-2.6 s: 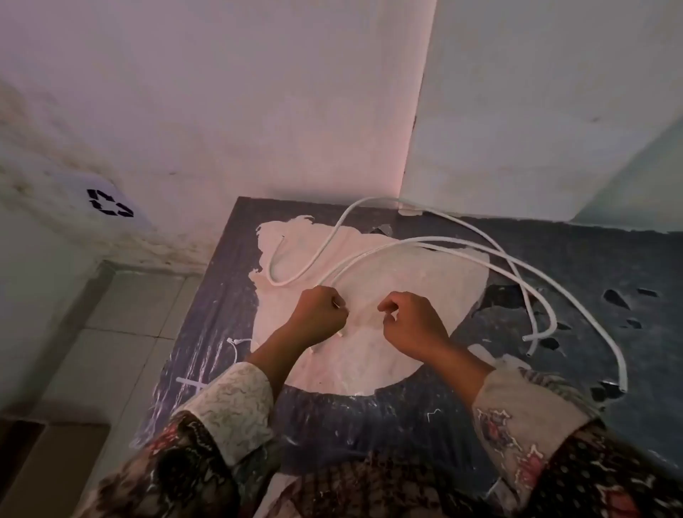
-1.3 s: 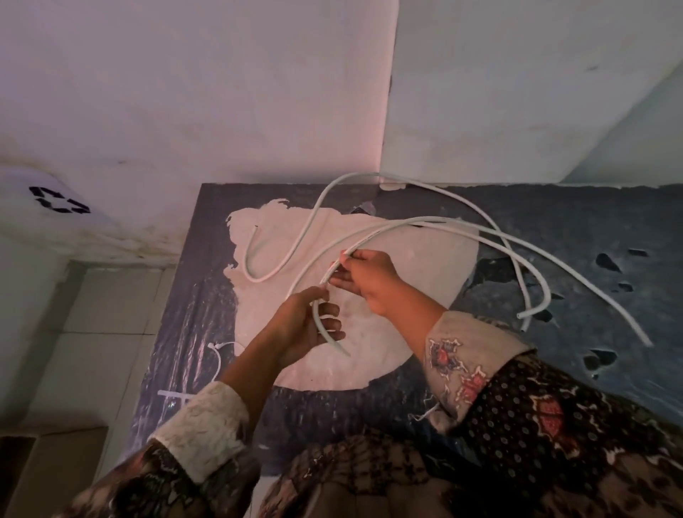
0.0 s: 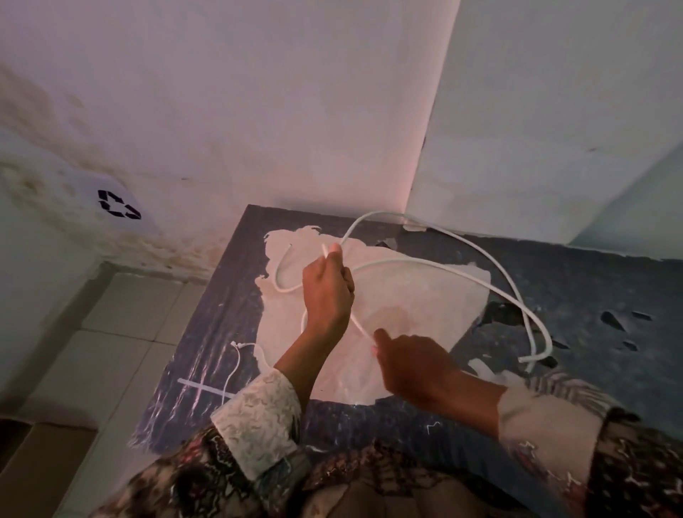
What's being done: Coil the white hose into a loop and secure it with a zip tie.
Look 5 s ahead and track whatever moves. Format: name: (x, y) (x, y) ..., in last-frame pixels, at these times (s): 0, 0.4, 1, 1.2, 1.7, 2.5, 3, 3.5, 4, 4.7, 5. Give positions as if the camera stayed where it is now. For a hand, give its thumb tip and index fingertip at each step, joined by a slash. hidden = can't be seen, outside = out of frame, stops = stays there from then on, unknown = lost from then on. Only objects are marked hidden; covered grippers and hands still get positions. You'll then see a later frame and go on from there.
white hose: (363, 331) (466, 347) (388, 285) (383, 242) (334, 217) (307, 229) (307, 249) (310, 276) (335, 300) (342, 321) (340, 323)
left hand: (330, 247)/(349, 274) (373, 266)/(371, 297) (387, 247)/(390, 298) (356, 246)/(360, 296) (322, 237)/(318, 269) (274, 231)/(277, 256) (297, 247)/(310, 248) (304, 249)/(307, 249) (333, 263)/(347, 279) (336, 268)/(351, 278) (344, 283)/(354, 293)
right hand: (375, 345)/(376, 336) (367, 346)/(362, 332) (364, 299)/(378, 281) (407, 201)/(425, 201) (421, 199)/(413, 195) (412, 323)/(408, 298) (400, 389)/(386, 343) (404, 359)/(386, 339) (345, 331)/(362, 317) (336, 280)/(351, 281) (355, 283)/(345, 283)

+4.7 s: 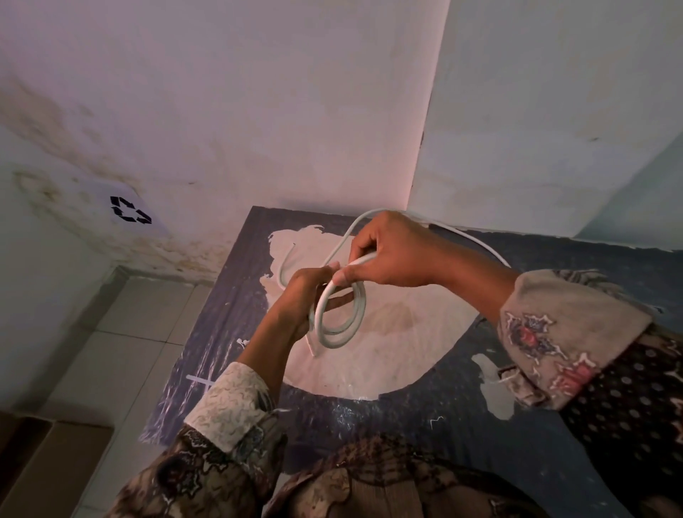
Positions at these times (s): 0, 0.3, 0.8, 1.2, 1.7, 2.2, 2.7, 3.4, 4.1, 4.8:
white hose: (339, 315) (338, 316) (351, 308) (359, 310) (359, 328) (352, 298) (365, 300) (352, 301) (361, 319) (360, 306)
left hand: (334, 263)/(350, 273) (343, 279)/(353, 288) (327, 242)/(354, 293) (347, 259)/(355, 287) (341, 282)/(347, 313) (302, 245)/(331, 292) (354, 261)/(357, 293) (325, 270)/(330, 304) (338, 282)/(345, 306) (342, 261)/(338, 299)
right hand: (331, 274)/(346, 275) (351, 277)/(341, 277) (355, 247)/(353, 247) (357, 256)/(367, 258) (358, 286)/(368, 272) (365, 230)/(367, 251) (378, 243)/(380, 266) (376, 284)/(371, 291) (387, 290)/(393, 299) (376, 300)/(380, 296)

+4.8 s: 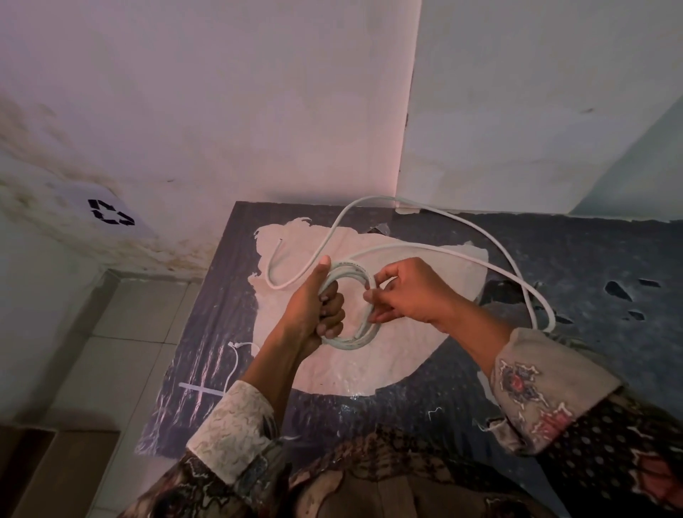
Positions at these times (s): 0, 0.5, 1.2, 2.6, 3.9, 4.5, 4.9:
white hose: (348, 305) (362, 297) (349, 290) (345, 302) (303, 337) (227, 409) (211, 408)
left hand: (327, 260)/(324, 300) (326, 240)/(341, 292) (324, 261)/(326, 292) (320, 265)/(326, 305) (280, 304)/(276, 331) (188, 394)/(205, 410) (171, 391)/(185, 412)
right hand: (365, 298)/(370, 293) (347, 228)/(366, 253) (375, 255)/(367, 271) (360, 322)/(355, 294) (305, 297)/(301, 316) (229, 368)/(226, 380) (216, 369)/(208, 385)

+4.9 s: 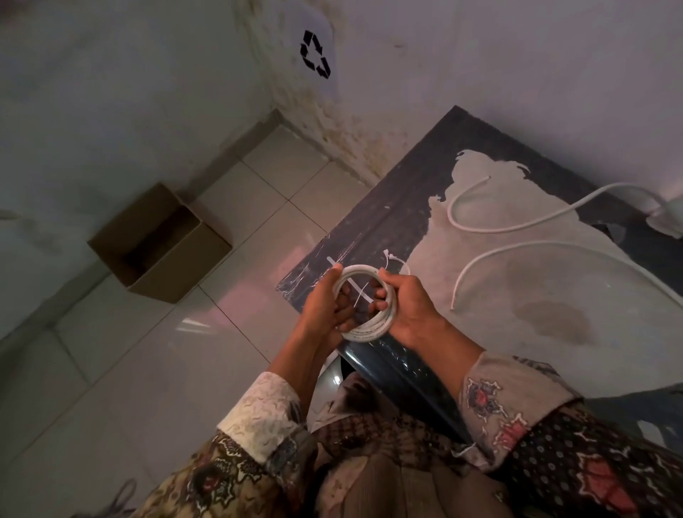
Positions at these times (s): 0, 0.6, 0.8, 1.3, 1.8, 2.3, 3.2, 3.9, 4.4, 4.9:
white hose: (364, 303) (359, 294) (367, 295) (444, 299) (481, 307) (526, 321) (537, 334) (543, 338) (549, 330) (556, 338)
white zip tie: (402, 262) (406, 265) (413, 282) (459, 314) (480, 278) (538, 272) (531, 292) (544, 297) (551, 301) (558, 304)
left hand: (339, 267)/(347, 294) (338, 266)/(343, 289) (346, 263)/(353, 287) (429, 260)/(425, 284) (465, 264)/(481, 266) (517, 266)/(521, 293) (524, 268)/(520, 307) (539, 278)/(533, 316) (532, 281)/(524, 312) (554, 276)/(526, 317)
right hand: (379, 272)/(370, 282) (414, 270)/(419, 272) (420, 277)/(416, 281) (453, 293)/(446, 296) (490, 285)/(471, 275) (528, 276)/(514, 265) (541, 284)/(533, 296) (549, 281)/(536, 294) (555, 274)/(534, 283) (544, 283)/(535, 289)

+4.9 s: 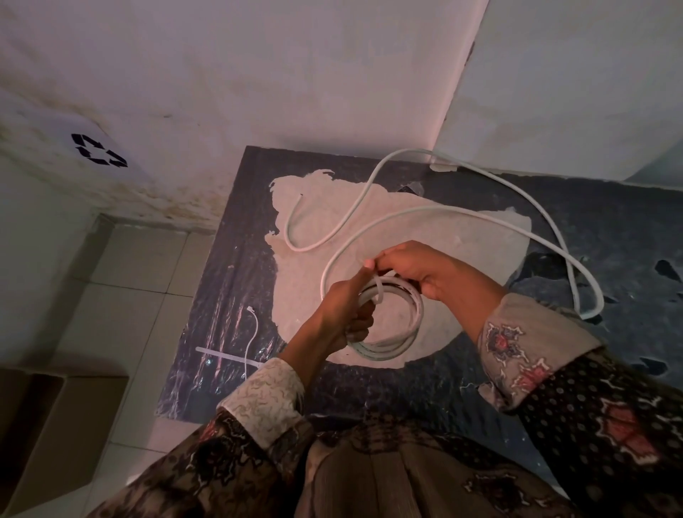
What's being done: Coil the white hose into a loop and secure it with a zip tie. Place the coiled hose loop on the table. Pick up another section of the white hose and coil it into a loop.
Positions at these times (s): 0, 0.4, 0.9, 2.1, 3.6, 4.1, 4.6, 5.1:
white hose: (385, 318) (390, 325) (393, 317) (300, 299) (260, 281) stops
white hose: (420, 151) (420, 151) (420, 151) (420, 151) (442, 142) (477, 127) (422, 171) (384, 207)
white zip tie: (379, 285) (378, 266) (381, 265) (251, 258) (253, 238) stops
left hand: (370, 261)/(370, 306) (380, 278)/(386, 306) (381, 264)/(385, 292) (273, 266)/(288, 284) (338, 266)/(348, 251) (489, 278)/(468, 307) (321, 105)/(386, 127) (176, 124)/(207, 109)
right hand: (370, 269)/(369, 276) (373, 243)/(369, 257) (368, 227)/(359, 243) (313, 263)/(308, 276) (400, 163)/(393, 169) (579, 132)/(558, 128) (439, 140)/(425, 138) (395, 210)/(408, 226)

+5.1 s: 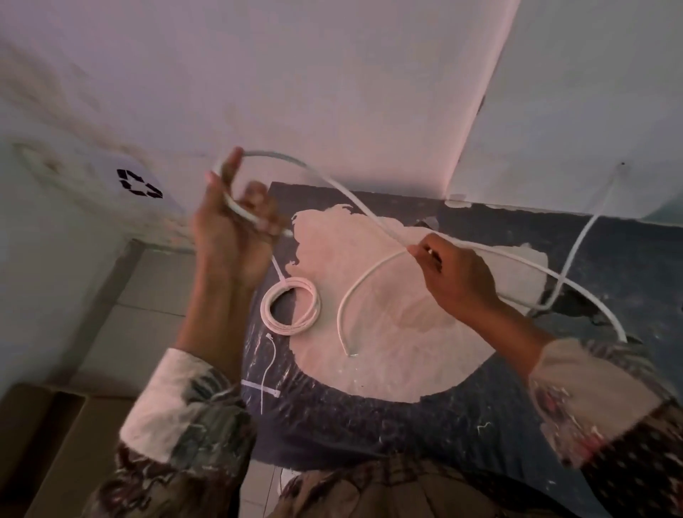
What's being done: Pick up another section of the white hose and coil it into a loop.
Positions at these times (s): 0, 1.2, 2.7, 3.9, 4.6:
white hose: (400, 240) (418, 281) (375, 175) (330, 197) (350, 225)
left hand: (219, 171)/(246, 159) (387, 280)/(399, 302) (290, 248)/(303, 281) (249, 239)/(260, 256) (286, 236)/(297, 254)
right hand: (411, 247)/(423, 262) (390, 299)/(390, 282) (584, 177)/(580, 162) (515, 341)/(506, 352) (508, 309)/(510, 326)

